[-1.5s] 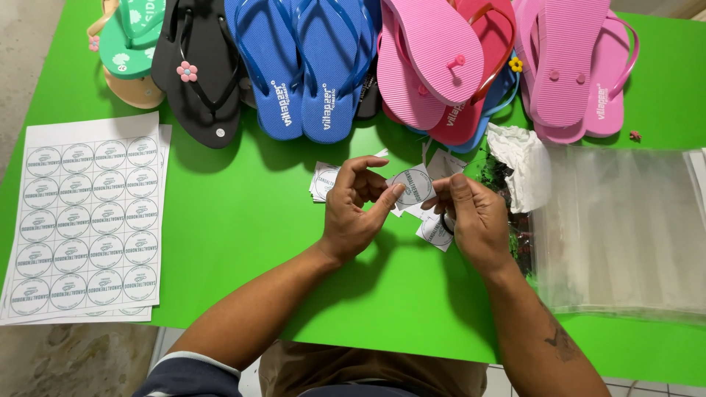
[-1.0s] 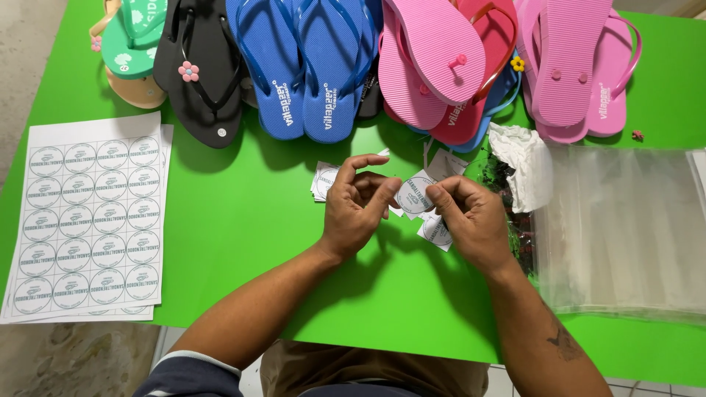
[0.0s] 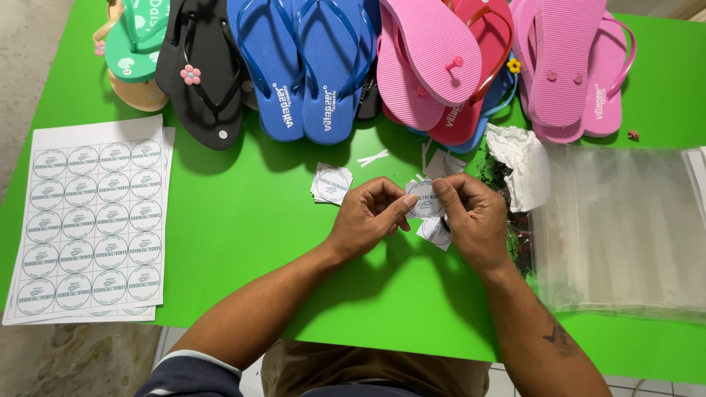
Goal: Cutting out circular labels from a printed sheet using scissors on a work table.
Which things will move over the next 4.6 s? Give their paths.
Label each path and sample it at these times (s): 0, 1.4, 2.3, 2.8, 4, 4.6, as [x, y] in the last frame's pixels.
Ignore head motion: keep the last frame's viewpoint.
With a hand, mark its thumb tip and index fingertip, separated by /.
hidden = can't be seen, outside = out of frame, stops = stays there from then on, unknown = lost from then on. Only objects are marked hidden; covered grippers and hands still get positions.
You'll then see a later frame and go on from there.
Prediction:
square paper label with round logo: [425, 198] [356, 156] [336, 185] hidden [330, 184] [330, 184]
blank white paper square: hidden [391, 198] [391, 198] [391, 198] hidden [393, 182]
loose bunch of untrimmed paper labels: [435, 230] [435, 230] [435, 230] [435, 230] [424, 216] [418, 216]
left hand: [413, 200]/[409, 204] [345, 150]/[338, 156] [321, 181]/[311, 188] [380, 183]/[367, 183] [401, 208]/[397, 204] [385, 189]/[391, 193]
right hand: [437, 180]/[430, 194] [422, 187]/[424, 194] [420, 190]/[421, 196] [467, 166]/[464, 165] [413, 208]/[429, 187] [422, 197]/[439, 190]

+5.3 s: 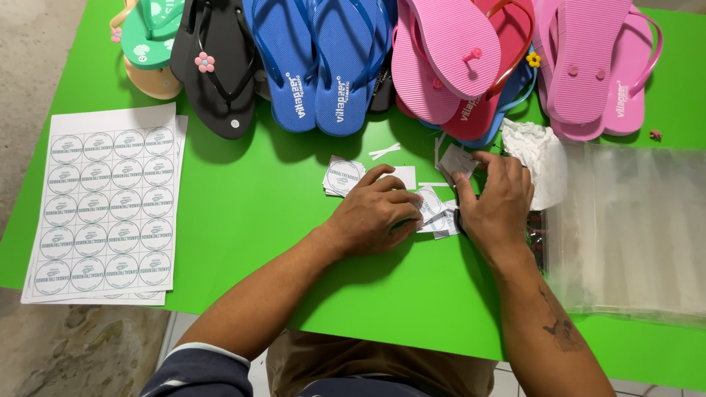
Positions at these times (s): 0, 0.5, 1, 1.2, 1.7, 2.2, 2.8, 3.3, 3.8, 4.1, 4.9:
square paper label with round logo: [456, 163] [434, 173] [435, 181] [429, 190] [428, 192] [420, 183] [429, 175] [434, 173] [417, 185] [424, 205] [379, 157]
left hand: [419, 221]/[417, 217] [422, 226]/[425, 210] [408, 171]/[411, 192] [415, 189]/[409, 201] [418, 190]/[414, 198] [411, 175]/[410, 190] [417, 196]/[414, 199] [404, 181]/[415, 188] [409, 180]/[406, 183] [423, 207]/[414, 206] [375, 155]/[373, 156]
right hand: [460, 176]/[480, 157] [444, 182]/[453, 163] [458, 174]/[456, 178] [454, 178]/[444, 179] [445, 173]/[440, 183] [424, 189]/[434, 205] [441, 173]/[434, 197] [448, 170]/[440, 186] [428, 188]/[433, 192] [436, 184]/[437, 189] [445, 182]/[462, 178]

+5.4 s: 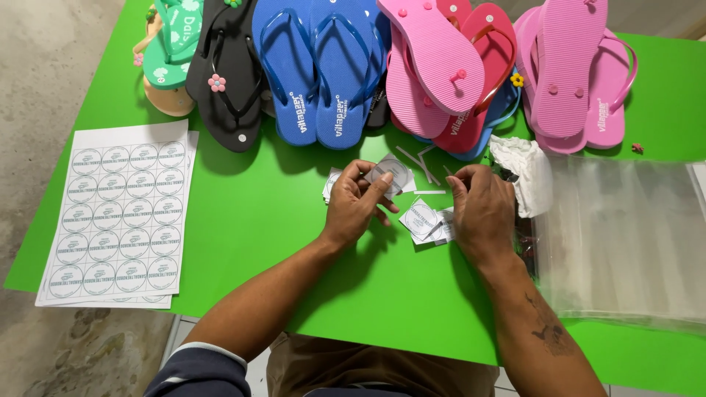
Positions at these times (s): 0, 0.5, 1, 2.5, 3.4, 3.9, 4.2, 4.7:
square paper label with round logo: [390, 175] [437, 260] [419, 204] [384, 173] stops
black-handled scissors: [436, 194] [436, 206] [401, 176] [437, 196] [411, 213] stops
left hand: [387, 176]/[383, 175] [434, 260]/[434, 248] [415, 205]/[412, 198] [386, 168]/[382, 176] stops
right hand: [451, 177]/[462, 179] [434, 197]/[447, 181] [425, 202]/[431, 194] [423, 205]/[412, 227] [398, 225]/[406, 252] [398, 226]/[408, 255] stops

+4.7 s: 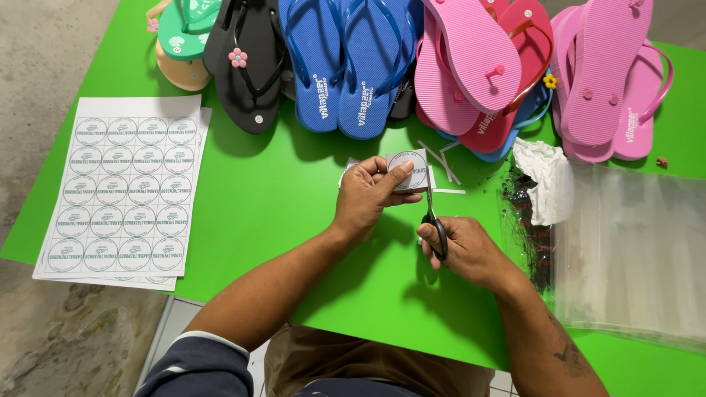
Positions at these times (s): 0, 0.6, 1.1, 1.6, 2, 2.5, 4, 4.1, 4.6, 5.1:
square paper label with round logo: [407, 170] [407, 170] [408, 171] [410, 172] [413, 175] [413, 176] [418, 181] [421, 186] [436, 188] [450, 177]
black-handled scissors: [430, 208] [430, 208] [431, 207] [433, 207] [434, 208] [435, 208] [501, 185] [516, 192] stops
left hand: [410, 162]/[402, 174] [411, 163]/[403, 173] [412, 164]/[404, 174] [414, 165]/[406, 175] [418, 168]/[410, 178] [419, 169]/[410, 179] [423, 175]/[414, 184] [427, 180]/[418, 187] [429, 195]/[419, 168] [436, 192]/[428, 186]
right hand: [419, 222]/[427, 256] [418, 222]/[428, 255] [418, 220]/[427, 253] [419, 219]/[427, 252] [419, 219]/[427, 251] [420, 218]/[428, 251] [466, 186]/[455, 197] [466, 184]/[472, 183] [454, 194]/[483, 180] [452, 194]/[479, 181]

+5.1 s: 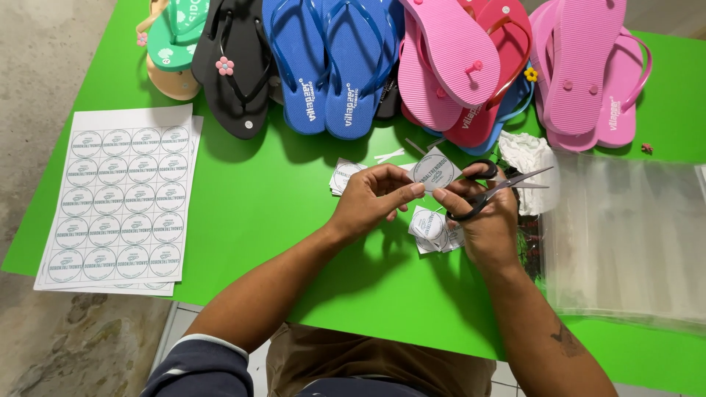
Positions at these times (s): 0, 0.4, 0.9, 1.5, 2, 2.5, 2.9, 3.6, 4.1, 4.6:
square paper label with round logo: [435, 172] [430, 177] [430, 177] [418, 169] [361, 123] [355, 176] [350, 179] [352, 180] [350, 175] [350, 175]
black-handled scissors: [496, 187] [497, 187] [496, 187] [472, 175] [470, 166] stops
left hand: [421, 187]/[415, 182] [415, 186]/[409, 185] [385, 151]/[402, 166] [408, 171]/[401, 171] [353, 130]/[353, 140] [344, 174]/[337, 175] [338, 179]/[335, 180] [352, 199]/[339, 168] [353, 199]/[352, 157] [391, 196]/[389, 175]
right hand: [438, 189]/[464, 175] [440, 186]/[467, 174] [437, 187]/[465, 175] [436, 180]/[444, 199] [441, 175]/[455, 191] [439, 173]/[451, 191] stops

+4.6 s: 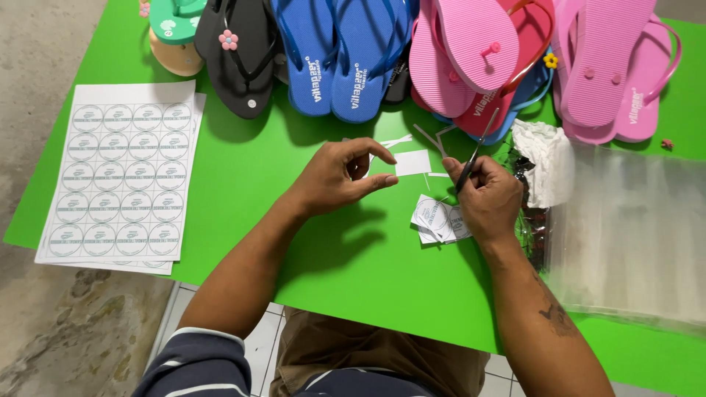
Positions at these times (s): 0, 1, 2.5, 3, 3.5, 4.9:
square paper label with round logo: [430, 214] [442, 142] [459, 159] [458, 161] [453, 157] [446, 159]
black-handled scissors: [474, 157] [514, 153] [530, 162] [529, 161] [538, 160] [504, 159]
left hand: [394, 183]/[393, 161] [425, 149]/[429, 154] [442, 170]/[442, 175] [445, 176]/[441, 177] [440, 170]/[437, 175] [433, 163]/[433, 165]
right hand: [444, 159]/[455, 179] [470, 147]/[488, 141] [480, 153]/[508, 144] [479, 152]/[505, 144] [498, 145]/[509, 143] [463, 160]/[492, 148]

